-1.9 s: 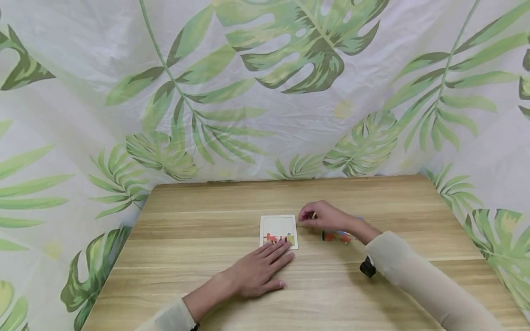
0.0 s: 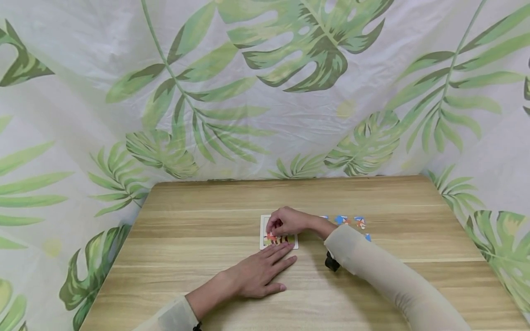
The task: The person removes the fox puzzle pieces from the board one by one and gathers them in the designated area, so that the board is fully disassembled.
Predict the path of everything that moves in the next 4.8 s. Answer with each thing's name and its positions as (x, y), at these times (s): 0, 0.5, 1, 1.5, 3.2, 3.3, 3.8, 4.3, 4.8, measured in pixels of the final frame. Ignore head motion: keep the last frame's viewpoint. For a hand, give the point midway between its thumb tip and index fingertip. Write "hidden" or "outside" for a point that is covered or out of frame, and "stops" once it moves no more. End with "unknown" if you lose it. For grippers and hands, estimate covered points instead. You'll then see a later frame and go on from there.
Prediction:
orange and yellow-green puzzle piece: (269, 239) (269, 239) (269, 239) (272, 233) (326, 246) (328, 248) (331, 253) stops
right hand: (262, 232) (261, 232) (261, 232) (263, 227) (316, 239) (318, 241) (320, 244) (319, 245) (315, 241)

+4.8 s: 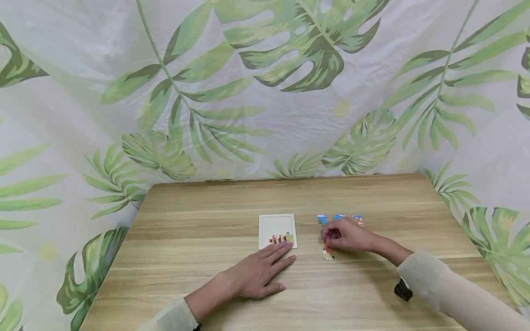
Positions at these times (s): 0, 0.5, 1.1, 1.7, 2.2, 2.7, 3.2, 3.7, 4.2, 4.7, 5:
puzzle piece with dark fox legs: (279, 239) (279, 239) (279, 239) (279, 239) (279, 240) (279, 240) (278, 240) (277, 236) (280, 234) (289, 236) (294, 237)
right hand: (314, 240) (297, 235) (277, 228) (267, 232) (266, 235) (266, 236) (265, 234) (264, 230) (268, 229) (277, 230) (283, 231)

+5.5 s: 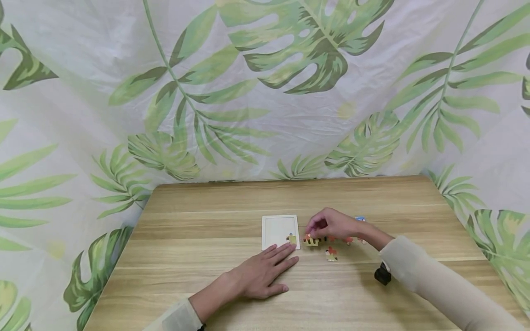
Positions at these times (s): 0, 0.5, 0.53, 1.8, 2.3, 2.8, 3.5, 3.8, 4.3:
puzzle piece with dark fox legs: (311, 241) (327, 245) (329, 246) (350, 254) stops
right hand: (299, 234) (314, 238) (315, 238) (337, 248) (337, 248) (336, 248) (321, 238) (309, 236) (292, 232)

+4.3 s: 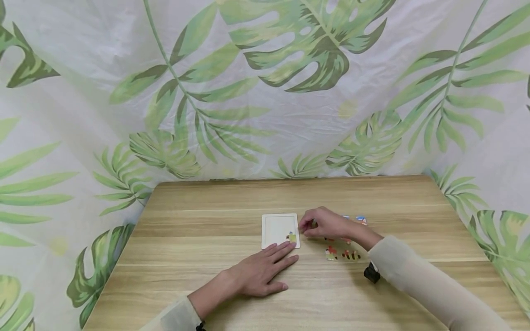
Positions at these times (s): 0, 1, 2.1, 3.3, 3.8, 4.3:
yellow-green corner puzzle piece: (291, 237) (292, 237) (293, 239) (297, 238) (312, 237) (331, 240)
right hand: (292, 231) (282, 233) (283, 233) (287, 230) (302, 230) (319, 234)

